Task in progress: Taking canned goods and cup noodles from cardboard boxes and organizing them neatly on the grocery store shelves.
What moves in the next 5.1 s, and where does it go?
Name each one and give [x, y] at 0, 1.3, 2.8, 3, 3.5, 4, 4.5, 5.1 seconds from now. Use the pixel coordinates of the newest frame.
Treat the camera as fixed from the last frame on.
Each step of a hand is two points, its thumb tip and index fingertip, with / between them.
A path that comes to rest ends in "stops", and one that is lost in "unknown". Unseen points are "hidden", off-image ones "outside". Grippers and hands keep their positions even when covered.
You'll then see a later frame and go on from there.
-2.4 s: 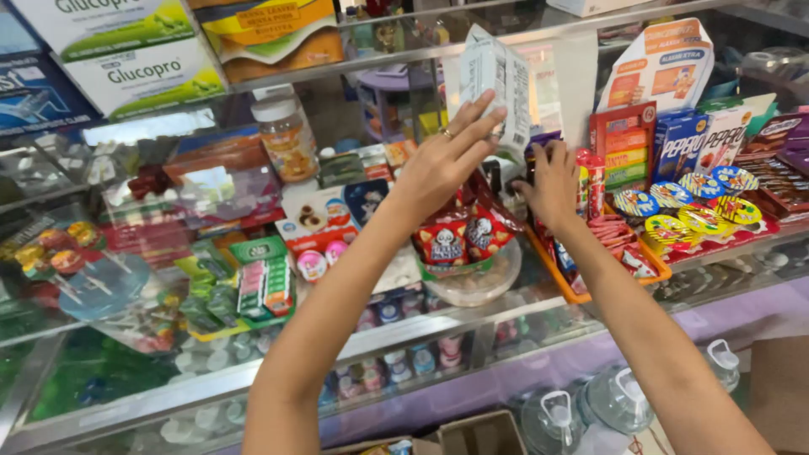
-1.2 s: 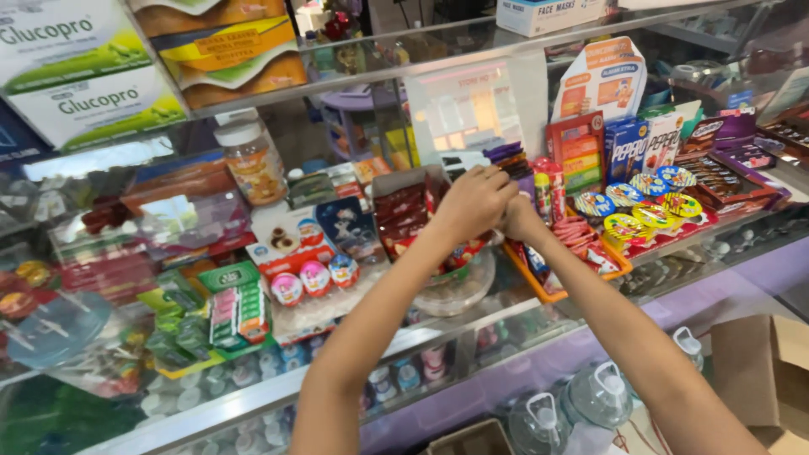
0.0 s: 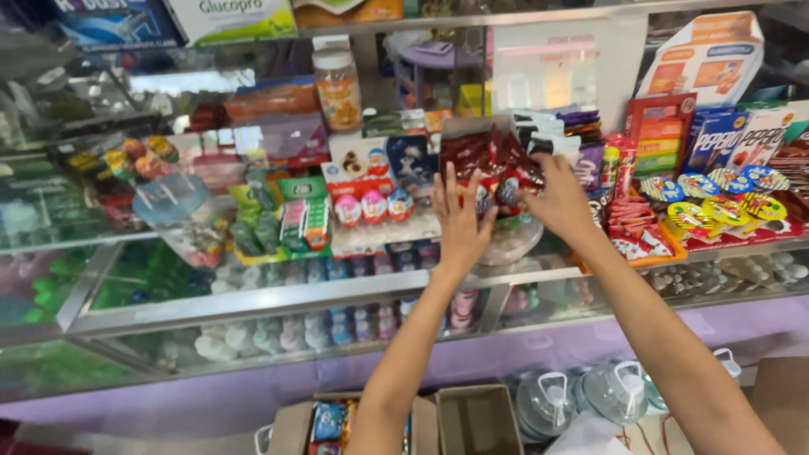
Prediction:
left hand: [496, 212]/[478, 174] [377, 426]/[368, 411] outside outside outside outside outside outside
right hand: [520, 192]/[536, 155] [438, 380]/[431, 372] outside outside outside outside outside outside

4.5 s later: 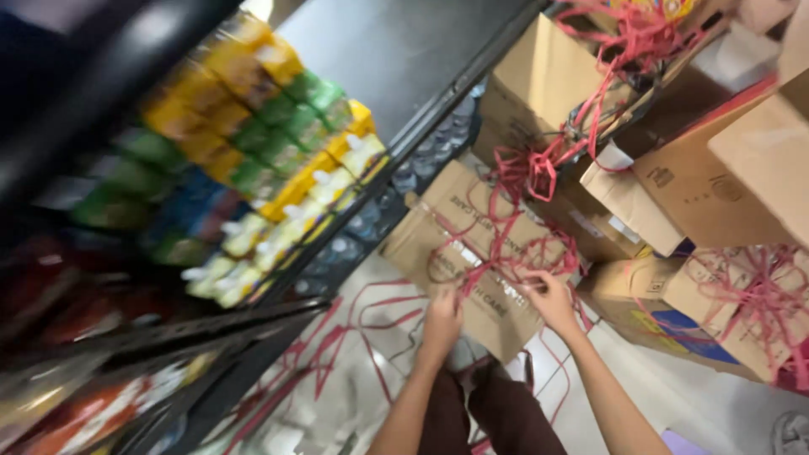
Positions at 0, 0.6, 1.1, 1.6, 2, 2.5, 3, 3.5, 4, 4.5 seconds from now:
red plastic twine: [490, 263] [487, 254] [481, 244] [485, 234] [492, 234] [491, 248] [487, 242] [483, 226] stops
left hand: [461, 300]/[458, 289] [467, 255]/[470, 252] [438, 186]/[442, 179] [468, 240]/[475, 228] [484, 242]/[487, 240] [494, 252]/[489, 242] [487, 245]/[489, 241] [463, 234]/[470, 248] [454, 238]/[458, 258] [471, 254]/[470, 254]
right hand: [528, 285]/[528, 273] [514, 247]/[513, 242] [491, 245]/[491, 239] [494, 237]/[495, 239] [500, 234]/[498, 240] [489, 257]/[490, 258] [492, 258]/[499, 243] [522, 221]/[518, 209] [489, 234]/[480, 224] [492, 229]/[488, 214]

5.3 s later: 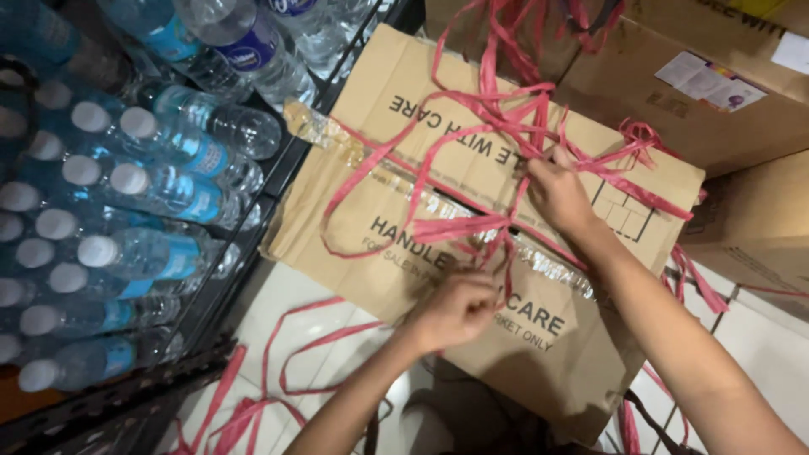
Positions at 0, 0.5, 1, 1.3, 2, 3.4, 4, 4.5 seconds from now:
cardboard box marked Handle With Care: [487, 227] [487, 227] [487, 227] [487, 227] [508, 215] [496, 201] [498, 207] [490, 193]
red plastic twine: [516, 202] [510, 206] [528, 169] [237, 260] stops
left hand: [492, 309]/[486, 310] [526, 279]/[526, 308] [434, 199]/[427, 200] [443, 196]/[457, 182] [460, 238]/[437, 225] [407, 149]/[407, 124] [337, 144]/[336, 104] [328, 147]/[305, 101]
right hand: [530, 181]/[526, 175] [525, 182]/[520, 175] [595, 176]/[592, 162] [524, 204]/[505, 182] [503, 217]/[498, 199] [575, 162]/[582, 142] [662, 119]/[622, 52] [650, 96]/[637, 40]

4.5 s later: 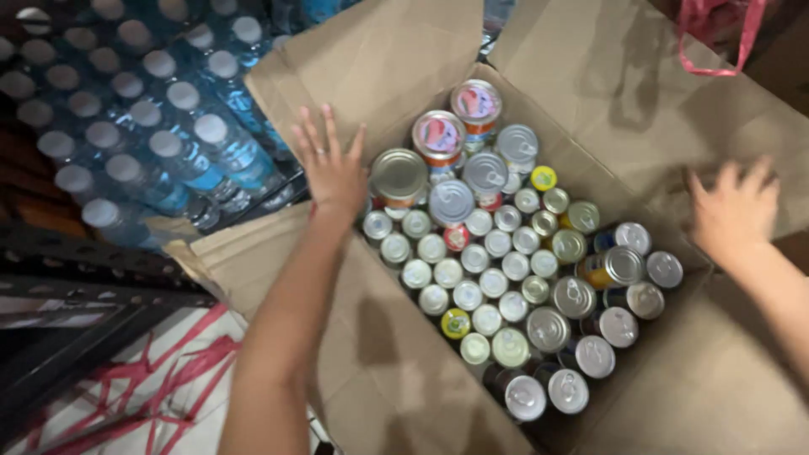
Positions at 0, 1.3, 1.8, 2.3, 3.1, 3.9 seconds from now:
cardboard box marked Handle With Care: [506, 259] [522, 231] [520, 242] [488, 248] [448, 267] [448, 267]
can with pink picture lid: [439, 139] [439, 139] [439, 139] [439, 139] [337, 138] [342, 117]
left hand: [367, 170]/[362, 124] [408, 215]/[381, 164] [413, 210]/[422, 165] [369, 141]/[368, 85] [382, 146]/[387, 120] [387, 152]/[385, 117]
right hand: [694, 229]/[691, 172] [622, 169]/[643, 137] [622, 174]/[639, 139] [634, 237]/[657, 211] [404, 200]/[407, 138] [391, 181]/[402, 122]

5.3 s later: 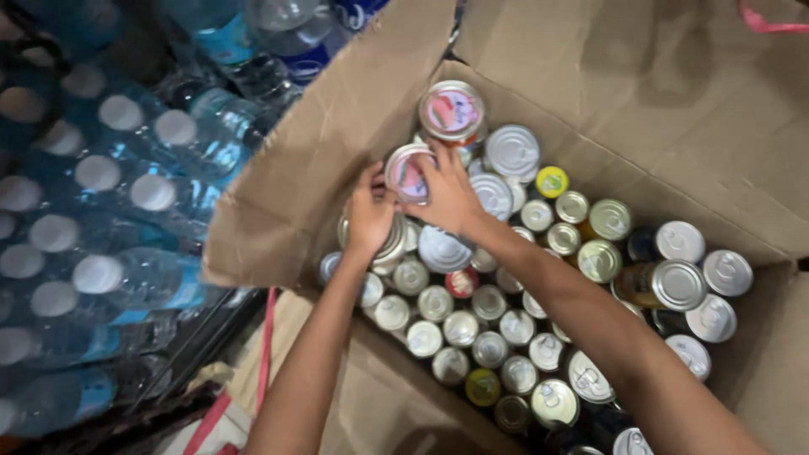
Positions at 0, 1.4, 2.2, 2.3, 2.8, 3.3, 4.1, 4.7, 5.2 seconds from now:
white Delimondo corned beef can: [592, 377] [573, 291] [624, 237] [630, 208] [552, 236] [520, 276] [547, 288] hidden hidden
white Delimondo corned beef can: [680, 209] [680, 209] [680, 209] [663, 215] [588, 239] [579, 257] [625, 278] outside hidden
left hand: [394, 186]/[381, 164] [549, 311]/[563, 284] [603, 272]/[625, 201] [621, 251]/[614, 167] [540, 196]/[556, 206] [507, 230]/[529, 253] [494, 231]/[555, 238] [615, 397]/[725, 320] unknown
right hand: [400, 209]/[413, 157] [609, 315]/[587, 284] [672, 227]/[670, 228] [677, 215]/[675, 215] [605, 269]/[597, 213] [613, 290]/[604, 221] [662, 246]/[605, 222] unknown

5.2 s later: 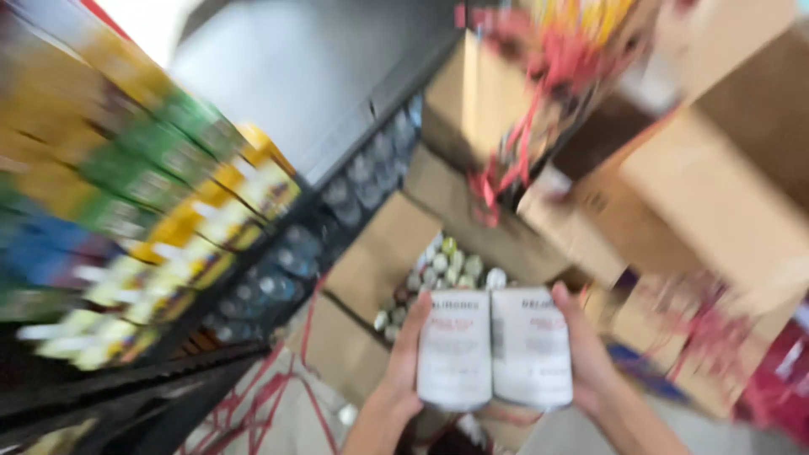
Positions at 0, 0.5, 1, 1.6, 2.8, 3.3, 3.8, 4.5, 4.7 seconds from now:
white Delimondo corned beef can: [455, 349] [332, 422] hidden hidden hidden hidden hidden hidden hidden
white Delimondo corned beef can: [531, 348] [472, 453] [66, 437] hidden hidden hidden hidden hidden hidden
left hand: [422, 296]/[469, 295] [234, 364]/[348, 337] unknown
right hand: [558, 289]/[511, 299] [514, 245]/[430, 282] [112, 270]/[90, 313] unknown

